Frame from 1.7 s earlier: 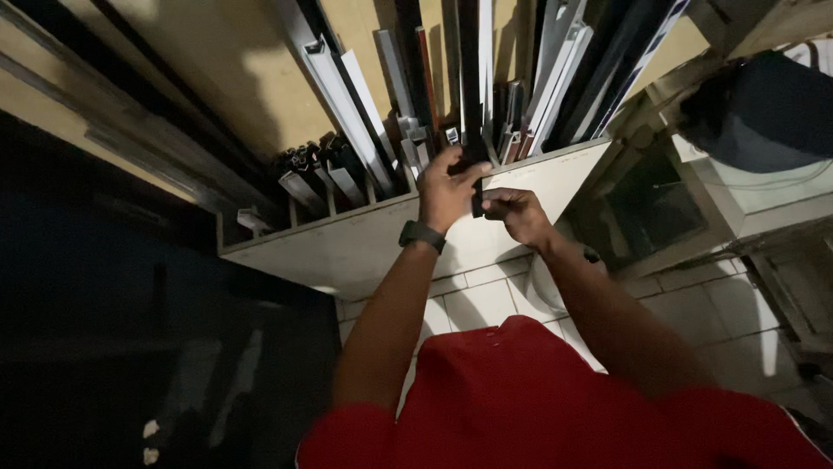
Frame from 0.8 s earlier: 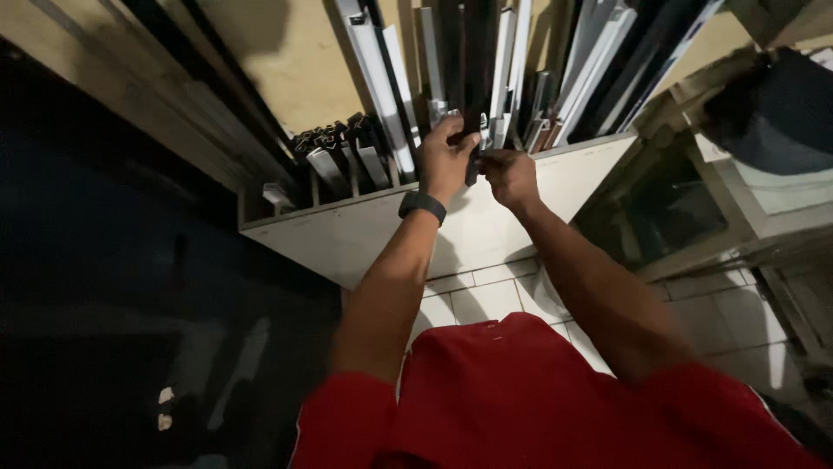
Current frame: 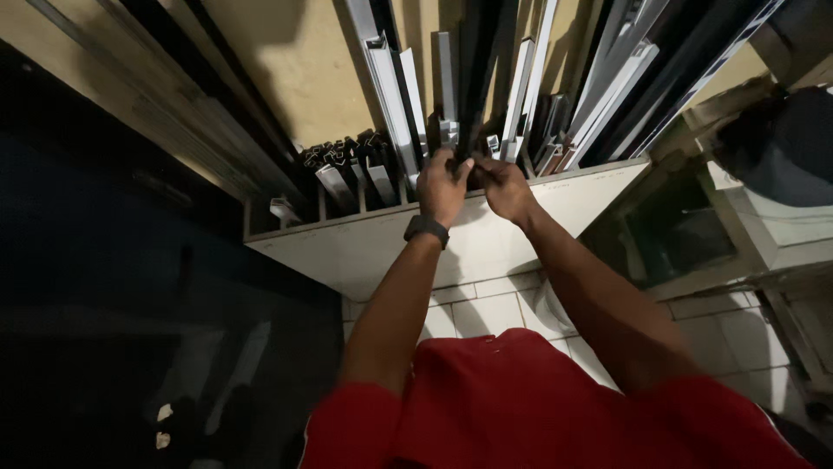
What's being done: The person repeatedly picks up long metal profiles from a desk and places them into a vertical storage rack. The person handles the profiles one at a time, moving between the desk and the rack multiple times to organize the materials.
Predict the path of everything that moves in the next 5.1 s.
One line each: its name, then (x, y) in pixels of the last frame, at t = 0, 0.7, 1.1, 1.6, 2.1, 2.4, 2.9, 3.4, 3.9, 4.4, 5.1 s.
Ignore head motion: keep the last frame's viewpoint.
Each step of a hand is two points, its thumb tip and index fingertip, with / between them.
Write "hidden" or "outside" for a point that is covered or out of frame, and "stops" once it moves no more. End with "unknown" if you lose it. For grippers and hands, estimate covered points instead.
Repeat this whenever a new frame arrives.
black metal profile: (474, 98) (459, 153) (455, 153) (455, 141) (464, 115) (458, 158) (454, 164) hidden hidden hidden hidden
left hand: (474, 163)/(458, 159) (461, 174)/(452, 166) (462, 156)/(444, 145) (458, 137)/(445, 122) (470, 111)/(458, 97) (457, 162)/(446, 138) (465, 174)/(447, 153) (527, 236)/(524, 217) (776, 449)/(775, 438) outside outside
right hand: (470, 174)/(459, 175) (470, 177)/(456, 169) (468, 163)/(455, 148) (472, 160)/(465, 153) (463, 159)/(472, 139) (462, 175)/(475, 155) (456, 200)/(453, 187) (558, 254)/(563, 243) outside outside outside

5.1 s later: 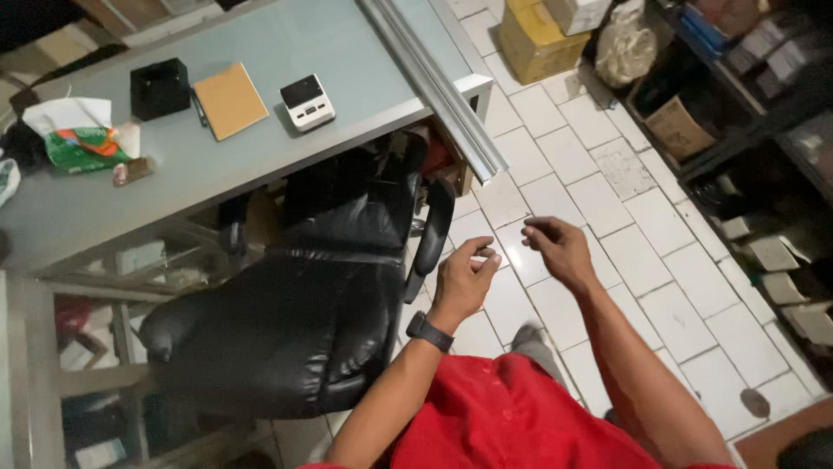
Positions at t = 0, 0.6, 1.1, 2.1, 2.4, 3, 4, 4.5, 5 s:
silver aluminum angle profile: (419, 81) (419, 81) (439, 91) (433, 94) (438, 92) (437, 98) (435, 109) (449, 98) (459, 94)
silver aluminum channel profile: (429, 81) (429, 81) (451, 82) (461, 66) (456, 72) (464, 62) (473, 66) (487, 42) (521, 9)
narrow silver aluminum profile: hidden (462, 95) (459, 76) (468, 61) (464, 67) (472, 57) (482, 60) (494, 32) (530, 3)
left hand: (496, 266)/(490, 248) (508, 205)/(505, 197) (500, 186)/(473, 181) (498, 186)/(486, 190) (484, 178)/(487, 187) (482, 181)/(482, 187) (485, 187)/(478, 194) (498, 177)/(496, 182) (509, 147)/(508, 158)
right hand: (525, 235)/(525, 228) (516, 162)/(516, 158) (484, 170)/(489, 163) (494, 160)/(498, 152) (488, 165)/(494, 159) (503, 163)/(509, 149) (495, 151)/(498, 158) (498, 133)/(497, 123) (478, 120)/(481, 127)

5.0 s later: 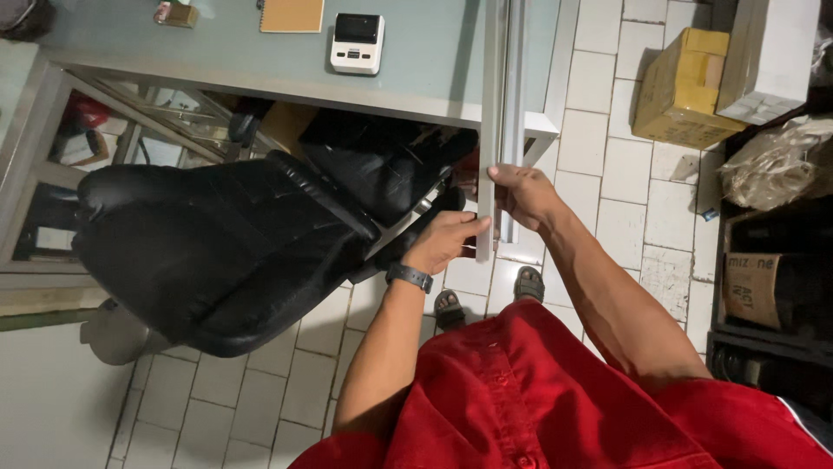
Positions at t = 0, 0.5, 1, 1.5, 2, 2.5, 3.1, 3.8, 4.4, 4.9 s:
silver aluminum angle profile: (491, 130) (496, 145) (496, 148) (494, 154) (492, 156) (489, 155) (492, 141) (438, 146) (142, 333) outside
left hand: (495, 222)/(490, 231) (509, 242)/(494, 238) (498, 245)/(486, 241) (504, 257)/(494, 251) (509, 265)/(497, 260) (503, 264)/(494, 256) (504, 274)/(499, 265) (484, 279)/(478, 264) (303, 417)/(276, 403) outside
right hand: (485, 173)/(485, 182) (502, 182)/(481, 191) (504, 189)/(482, 194) (499, 198)/(495, 208) (497, 205)/(496, 213) (495, 207)/(489, 208) (485, 197)/(485, 200) (449, 194)/(438, 183) (239, 383)/(201, 369) outside

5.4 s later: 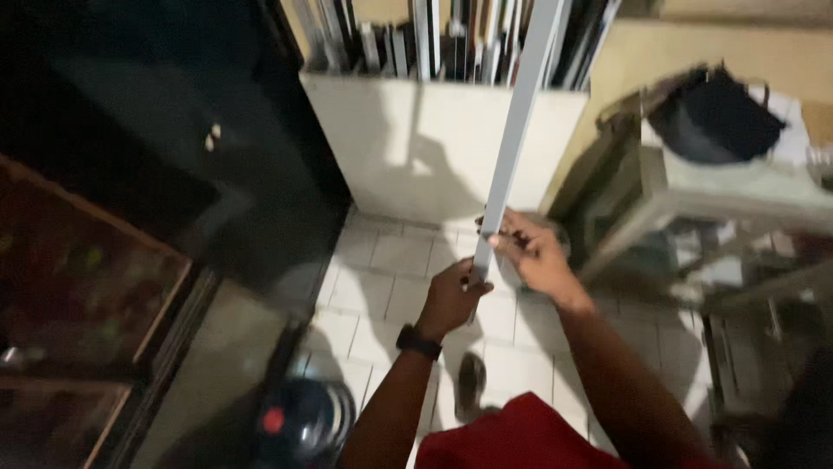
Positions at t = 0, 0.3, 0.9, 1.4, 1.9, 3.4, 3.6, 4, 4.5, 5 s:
silver aluminum angle profile: (513, 143) (484, 86) (435, 5) outside outside outside outside (440, 27) (433, 54) (435, 61)
left hand: (491, 287)/(481, 265) (476, 204)/(465, 189) (436, 85)/(432, 75) (442, 41)/(439, 35) (436, 49)/(432, 40) (430, 74)/(428, 71) (430, 76)/(428, 73) (430, 77)/(431, 70) (433, 78)/(433, 74) (434, 78)/(427, 55)
right hand: (490, 245)/(490, 210) (472, 158)/(467, 125) (430, 34)/(433, 12) (432, 7)/outside (425, 11)/outside (417, 43)/(417, 33) (416, 48)/(417, 51) (423, 58)/(422, 53) (425, 54)/(423, 59) (433, 71)/(436, 67)

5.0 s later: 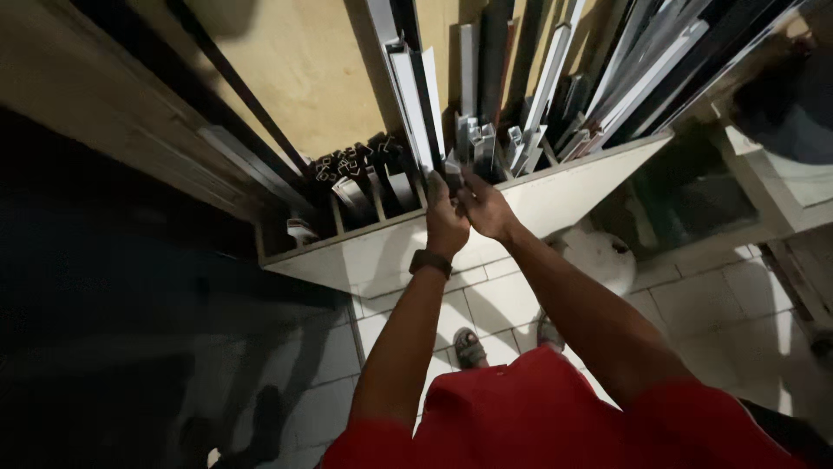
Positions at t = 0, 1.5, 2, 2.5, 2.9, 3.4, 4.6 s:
left hand: (465, 203)/(437, 171) outside outside outside outside outside outside
right hand: (462, 197)/(456, 181) outside outside outside outside outside outside

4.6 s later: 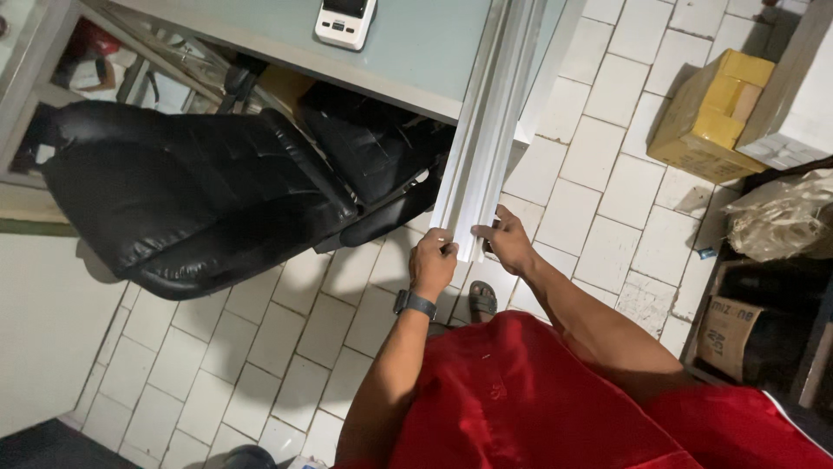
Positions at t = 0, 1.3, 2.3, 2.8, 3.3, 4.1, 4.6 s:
silver aluminum channel profile: (492, 130) (497, 80) (500, 82) (497, 93) (497, 101) (488, 175) (472, 184)
narrow silver aluminum profile: (509, 130) (507, 93) (510, 106) (505, 120) (507, 125) (500, 185) (503, 191)
thin silver aluminum profile: (469, 125) (387, 245) stops
left hand: (452, 251)/(450, 244) (477, 207)/(473, 198) (470, 205)/(465, 193) (468, 209)/(459, 197) (492, 214)/(469, 207) (479, 289)/(461, 280) (464, 288)/(448, 285)
right hand: (475, 235)/(480, 220) (506, 165)/(505, 172) (509, 161)/(495, 178) (504, 180)/(509, 180) (507, 174)/(514, 180) (480, 256)/(491, 258) (483, 261)/(495, 261)

